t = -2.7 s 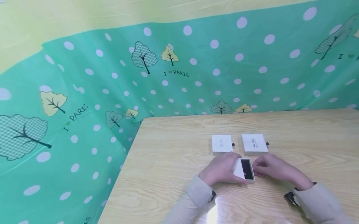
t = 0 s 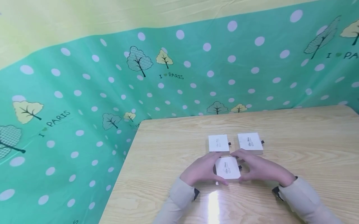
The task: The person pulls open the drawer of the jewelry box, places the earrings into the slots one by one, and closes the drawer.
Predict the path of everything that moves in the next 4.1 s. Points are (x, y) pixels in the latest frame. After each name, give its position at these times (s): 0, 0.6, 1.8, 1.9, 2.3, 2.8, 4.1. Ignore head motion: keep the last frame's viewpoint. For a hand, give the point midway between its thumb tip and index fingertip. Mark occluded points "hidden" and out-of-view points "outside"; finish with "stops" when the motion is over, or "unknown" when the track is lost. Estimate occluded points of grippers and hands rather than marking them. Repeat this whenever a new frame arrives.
white jewelry box with sliding drawer: (228, 169) (228, 169) (203, 159) (201, 159) (194, 155) (192, 154) (190, 152)
left hand: (227, 169) (226, 171) (199, 163) (197, 162) (191, 159) (188, 156) (186, 154)
right hand: (234, 169) (233, 170) (208, 161) (205, 161) (198, 157) (195, 154) (194, 155)

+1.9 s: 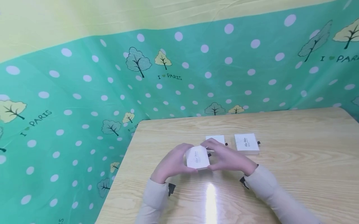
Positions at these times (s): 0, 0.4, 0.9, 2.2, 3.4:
white jewelry box with sliding drawer: (198, 158) (191, 155) (189, 154) (187, 152) (188, 150)
left hand: (194, 161) (188, 158) (185, 156) (183, 154) (188, 149)
right hand: (202, 160) (195, 156) (192, 154) (192, 154) (194, 149)

